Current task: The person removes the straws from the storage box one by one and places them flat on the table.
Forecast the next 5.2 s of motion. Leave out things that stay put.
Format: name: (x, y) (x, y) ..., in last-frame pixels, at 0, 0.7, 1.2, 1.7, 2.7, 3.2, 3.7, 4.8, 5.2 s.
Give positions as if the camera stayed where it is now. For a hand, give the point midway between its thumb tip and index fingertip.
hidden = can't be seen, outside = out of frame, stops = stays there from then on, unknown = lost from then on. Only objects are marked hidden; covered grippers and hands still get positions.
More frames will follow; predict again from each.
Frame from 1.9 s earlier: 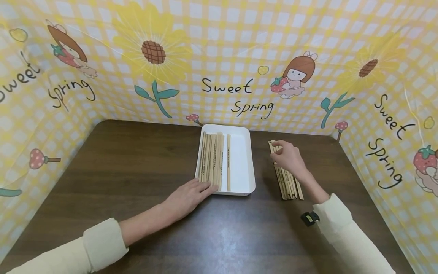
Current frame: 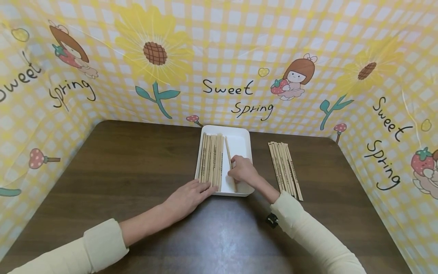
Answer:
paper-wrapped straw: (231, 164) (243, 156) (261, 157) (280, 162) (296, 169) stops
right hand: (224, 167) (236, 157) (254, 156) (271, 162) (291, 169) (291, 170) (289, 169) (241, 155) (227, 159)

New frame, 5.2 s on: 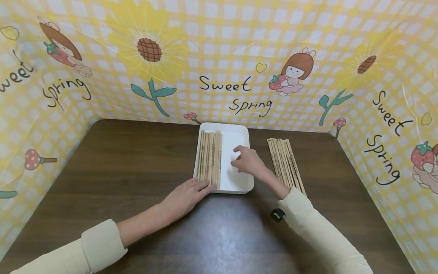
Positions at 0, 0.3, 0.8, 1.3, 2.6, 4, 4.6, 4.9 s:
paper-wrapped straw: (220, 161) (220, 161) (220, 161) (224, 161) (258, 155) (297, 165) (303, 170) (304, 172)
right hand: (226, 156) (218, 158) (216, 160) (218, 165) (250, 152) (287, 163) (294, 168) (294, 169)

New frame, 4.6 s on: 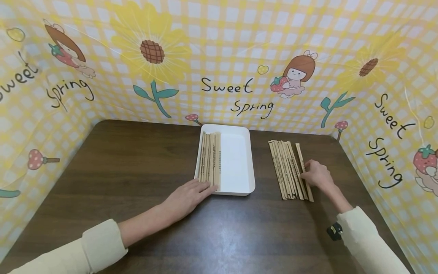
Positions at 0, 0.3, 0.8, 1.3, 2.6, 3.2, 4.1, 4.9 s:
left hand: (202, 189) (202, 189) (202, 189) (202, 189) (202, 189) (200, 189) (209, 160) (211, 159)
right hand: (295, 170) (295, 171) (295, 171) (261, 166) (236, 191) stops

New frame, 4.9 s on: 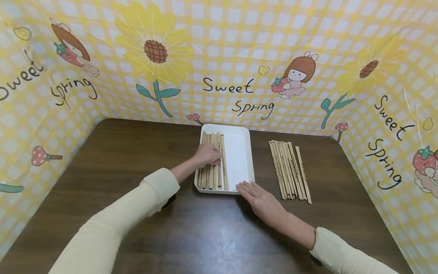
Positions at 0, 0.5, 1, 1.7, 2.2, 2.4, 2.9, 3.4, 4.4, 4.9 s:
paper-wrapped straw: (224, 162) (226, 162) (227, 162) (232, 163) (230, 157) (224, 154) (195, 151) (171, 159) stops
left hand: (212, 158) (217, 157) (219, 157) (225, 161) (222, 154) (215, 149) (189, 146) (167, 153) (176, 148) (201, 143)

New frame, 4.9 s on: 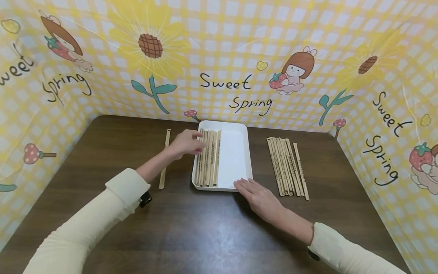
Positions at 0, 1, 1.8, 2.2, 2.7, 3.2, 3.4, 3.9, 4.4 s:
paper-wrapped straw: (217, 158) (218, 158) (220, 158) (220, 155) (209, 147) (191, 145) (183, 147) (165, 152) (162, 156)
left hand: (198, 140) (211, 157) (213, 160) (210, 154) (203, 146) (185, 142) (177, 144) (160, 149) (157, 153)

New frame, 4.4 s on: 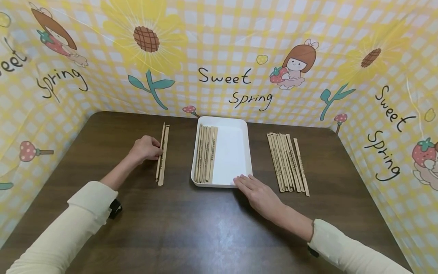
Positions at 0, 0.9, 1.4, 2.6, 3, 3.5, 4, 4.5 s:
left hand: (156, 149) (168, 142) (188, 138) (210, 144) (210, 151) stops

